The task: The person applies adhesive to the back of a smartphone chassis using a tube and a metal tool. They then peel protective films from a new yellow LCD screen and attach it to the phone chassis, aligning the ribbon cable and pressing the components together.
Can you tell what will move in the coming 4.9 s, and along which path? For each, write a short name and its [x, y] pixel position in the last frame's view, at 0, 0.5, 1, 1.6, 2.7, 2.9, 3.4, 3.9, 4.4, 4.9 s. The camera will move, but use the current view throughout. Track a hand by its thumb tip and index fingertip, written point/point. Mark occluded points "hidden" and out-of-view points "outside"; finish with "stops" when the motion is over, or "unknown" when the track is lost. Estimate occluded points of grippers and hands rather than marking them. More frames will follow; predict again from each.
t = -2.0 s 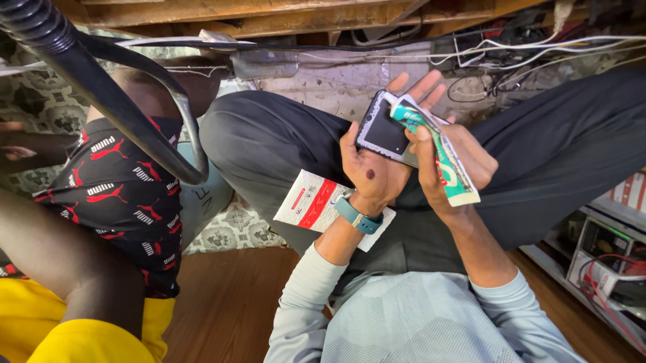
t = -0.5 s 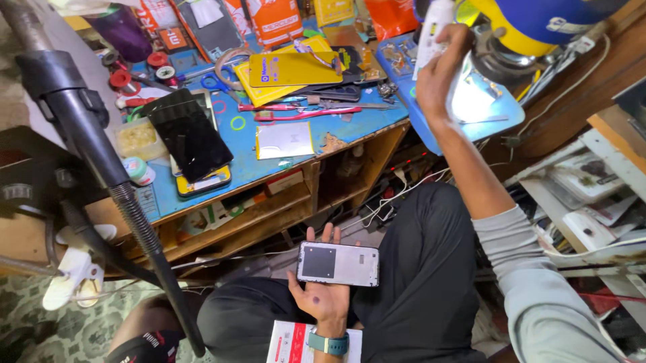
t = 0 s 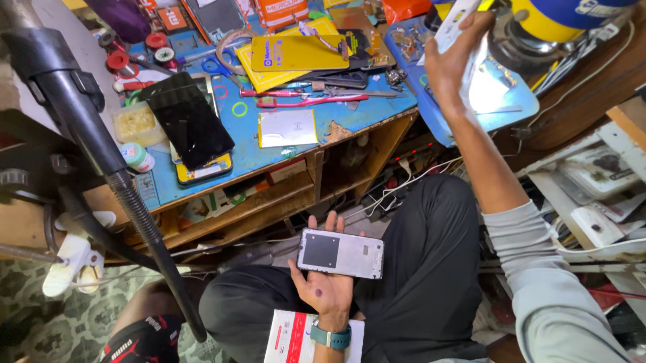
green and white adhesive tube: [456, 22] hidden hidden hidden hidden hidden hidden hidden hidden [410, 122]
silver phone chassis with black patch: [341, 254] [326, 244] [312, 260] [286, 278] [255, 354] [255, 354] [256, 349] [257, 345] [266, 334] [269, 323]
white packet with red stripe: [306, 340] [306, 340] [306, 340] [273, 337] outside outside outside outside [252, 354] [257, 342]
left hand: [285, 258]/[311, 216] [272, 253]/[297, 207] [255, 273]/[282, 222] [220, 294]/[262, 238] outside/[218, 337] outside/[206, 352] outside outside/[216, 362] outside/[228, 359] [303, 350]/[265, 339]
right hand: [431, 41]/[466, 24] [427, 47]/[480, 7] [387, 248]/[386, 232] [336, 307]/[330, 295] [311, 308]/[294, 310] [309, 306]/[292, 315] [295, 315]/[281, 313] [296, 310]/[287, 310] [293, 310]/[283, 298] [375, 62]/[395, 34]

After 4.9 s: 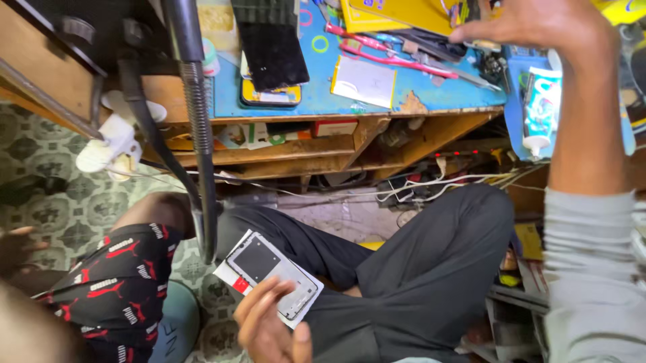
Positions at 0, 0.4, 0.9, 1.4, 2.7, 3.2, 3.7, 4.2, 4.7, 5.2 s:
yellow LCD screen with ribbon cable: [409, 10] [377, 7] [390, 6] [369, 324] [384, 309] [395, 319] [370, 265] [356, 272] [357, 262] [358, 276]
left hand: [299, 321]/[264, 299] [349, 310]/[317, 276] [331, 311]/[317, 258] [342, 273]/[387, 276] [368, 285]/[384, 263] [383, 296]/[394, 270] [360, 251]/[360, 242] [335, 254]/[337, 242] [340, 247]/[337, 233] [335, 240]/[343, 227]
right hand: [459, 39]/[492, 13] [413, 38]/[433, 13] [432, 45]/[448, 14] [404, 293]/[365, 273] [532, 80]/[552, 69] unknown

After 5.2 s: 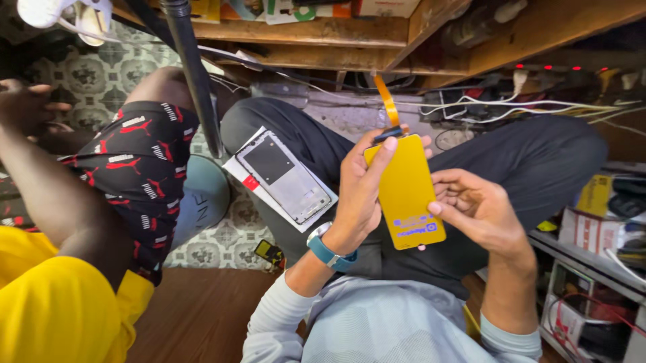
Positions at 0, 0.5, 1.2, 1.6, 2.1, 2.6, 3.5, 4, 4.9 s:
yellow LCD screen with ribbon cable: [406, 192] [413, 232] [414, 246] [416, 251] [409, 255] [407, 261] [408, 260] [403, 248] [378, 229]
thin metal tool: outside outside outside outside outside outside outside [645, 161] [439, 176]
left hand: [390, 143]/[404, 130] [415, 176]/[425, 169] [413, 188]/[423, 185] [417, 195]/[430, 191] [414, 205]/[423, 202] [413, 210]/[422, 208] [409, 207]/[418, 208] [405, 203]/[412, 193] [364, 189]/[374, 186]
right hand: [435, 208]/[430, 183] [645, 88]/outside outside outside outside outside outside [635, 150]/[643, 128] [437, 174]/[433, 168]

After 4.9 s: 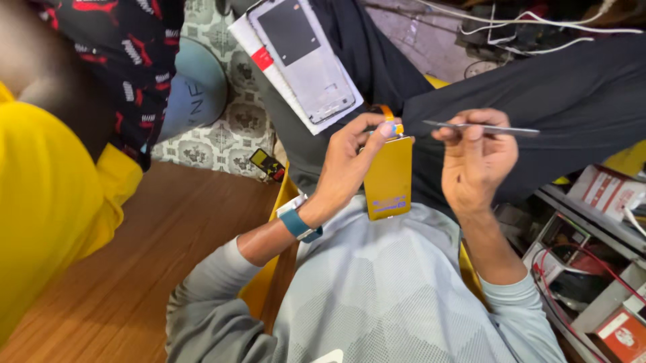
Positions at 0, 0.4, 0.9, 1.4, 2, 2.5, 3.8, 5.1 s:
thin metal tool: [482, 128] [467, 129] [461, 133] [457, 129] [460, 131] [460, 132] [462, 157] hidden
left hand: [385, 128]/[397, 128] [391, 129]/[402, 128] [392, 128]/[401, 130] [393, 131]/[401, 134] [390, 129]/[399, 131] [391, 130]/[400, 131] [392, 130]/[395, 135] [397, 133]/[409, 121]
right hand: [475, 128]/[471, 121] [463, 125]/[454, 119] [450, 128]/[443, 124] [448, 126]/[440, 123] [450, 128]/[443, 123] [450, 128]/[444, 124] [436, 147]/[438, 140] [528, 116]/[546, 102]

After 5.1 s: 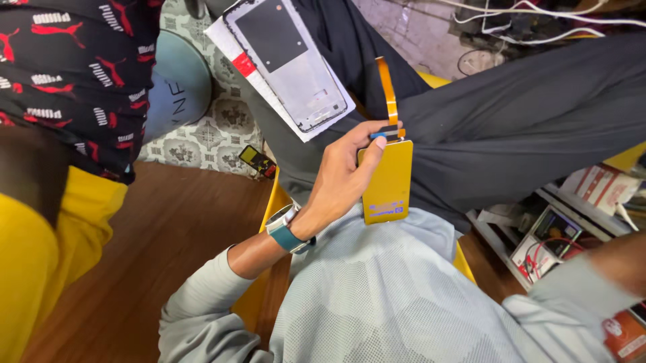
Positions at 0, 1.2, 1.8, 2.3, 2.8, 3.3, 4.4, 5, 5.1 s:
yellow LCD screen with ribbon cable: [387, 182] [393, 186] [449, 174] [472, 163] [473, 161] [470, 155] [414, 175] stops
left hand: [384, 138]/[396, 124] [313, 115]/[395, 123] [274, 223]/[389, 114] [330, 245]/[336, 227] [308, 177]/[350, 225] [235, 174]/[409, 181] [397, 122]/[410, 123] [406, 132]/[407, 128] [409, 135]/[408, 130]
right hand: [521, 116]/[541, 101] [496, 113]/[541, 80] [477, 158]/[492, 137] [506, 153]/[537, 131] [511, 149]/[536, 127] [506, 147]/[533, 123] [433, 152]/[441, 122] stops

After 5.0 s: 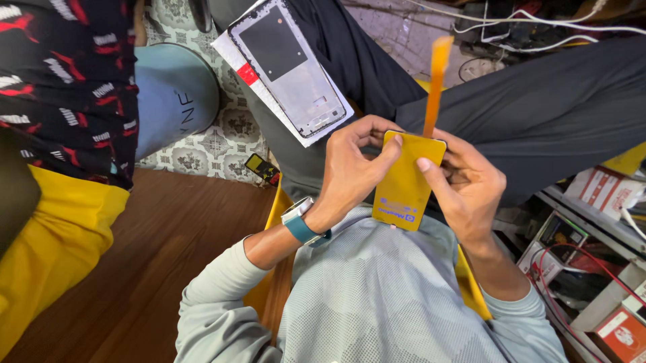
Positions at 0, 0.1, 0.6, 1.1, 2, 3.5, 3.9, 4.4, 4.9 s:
yellow LCD screen with ribbon cable: [408, 180] [408, 182] [408, 184] [416, 194] [394, 188] [392, 198] stops
left hand: [398, 138]/[400, 135] [402, 141]/[400, 137] [404, 141]/[399, 135] [373, 119]/[388, 118] [382, 152]/[401, 150] [393, 164]/[399, 163] [392, 164]/[402, 160] [396, 170]/[401, 164] [391, 165]/[397, 158]
right hand: [425, 161]/[435, 132] [425, 163]/[435, 133] [427, 162]/[434, 133] [437, 161]/[429, 132] [413, 161]/[414, 156] [408, 178]/[405, 171] [407, 175]/[405, 174] [405, 179]/[402, 176] [382, 271]/[400, 170]

